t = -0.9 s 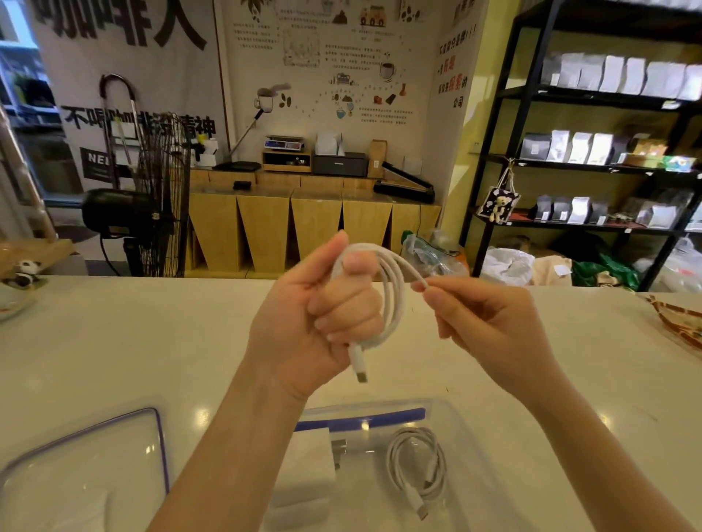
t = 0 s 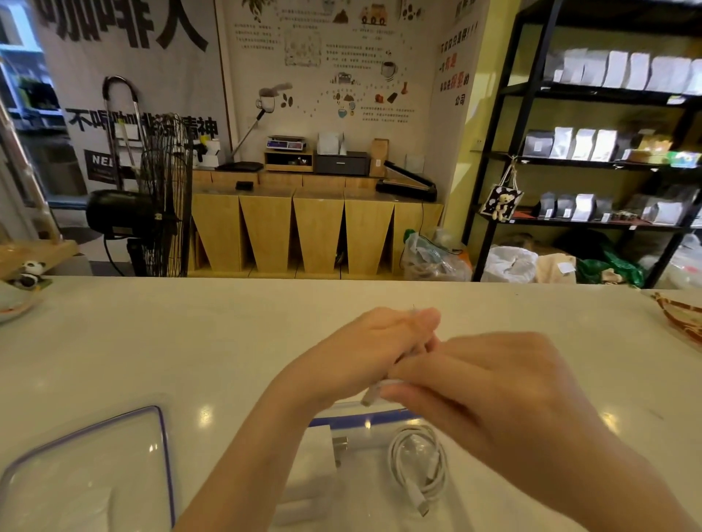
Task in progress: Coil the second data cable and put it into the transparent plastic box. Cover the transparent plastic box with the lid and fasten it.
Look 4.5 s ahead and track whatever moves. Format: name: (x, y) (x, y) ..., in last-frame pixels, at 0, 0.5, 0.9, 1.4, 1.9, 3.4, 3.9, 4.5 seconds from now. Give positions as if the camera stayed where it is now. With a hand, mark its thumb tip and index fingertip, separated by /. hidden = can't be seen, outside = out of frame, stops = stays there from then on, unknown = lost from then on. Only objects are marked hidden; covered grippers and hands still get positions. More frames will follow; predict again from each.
white data cable: (384, 384) (387, 353) (441, 315) (427, 329) (419, 315) (396, 332) (358, 513) outside
left hand: (438, 307)/(438, 374) (413, 282)/(403, 366) (441, 302)/(442, 314) (418, 301)/(406, 334) (406, 289)/(402, 331) (383, 290)/(382, 344) (347, 469)/(328, 521) (340, 510)/(331, 524)
right hand: (391, 396)/(394, 397) (399, 326)/(405, 349) (463, 269)/(457, 319) (469, 278)/(460, 322) (431, 295)/(413, 283) (407, 314)/(397, 324) (365, 477)/(391, 504) (361, 489)/(403, 511)

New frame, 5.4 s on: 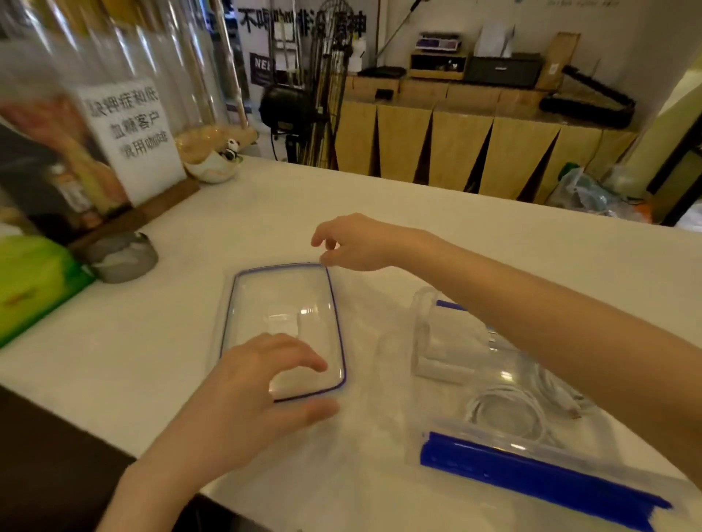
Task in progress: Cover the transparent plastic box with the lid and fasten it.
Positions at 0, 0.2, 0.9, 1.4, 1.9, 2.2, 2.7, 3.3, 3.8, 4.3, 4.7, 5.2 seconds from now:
clear lid with blue seal: (283, 327) (282, 330) (378, 201) (594, 228) (542, 345) (551, 362) (545, 374) (537, 325) (535, 324) (530, 324) (532, 322) (527, 322)
clear plastic box with blue latches: (516, 400) (516, 400) (516, 400) (516, 400) (516, 400) (516, 400) (516, 400) (519, 355) (523, 355) stops
left hand: (345, 408)/(338, 374) (293, 424)/(302, 402) (324, 258)/(315, 232) (442, 243)/(455, 205) (418, 334)/(459, 303) (403, 348)/(480, 333) (465, 393)/(469, 342) (445, 312)/(460, 289) (434, 300)/(450, 276) (431, 300)/(443, 274) (439, 302)/(454, 289) (482, 408)/(496, 340)
right hand: (317, 253)/(310, 238) (315, 254)/(304, 244) (480, 160)/(475, 163) outside (637, 359)/(643, 308) (644, 375)/(652, 314) (640, 384)/(654, 324) (643, 340)/(650, 294) (635, 332)/(655, 286) (635, 336)/(642, 289) (644, 330)/(633, 293) (551, 423)/(560, 360)

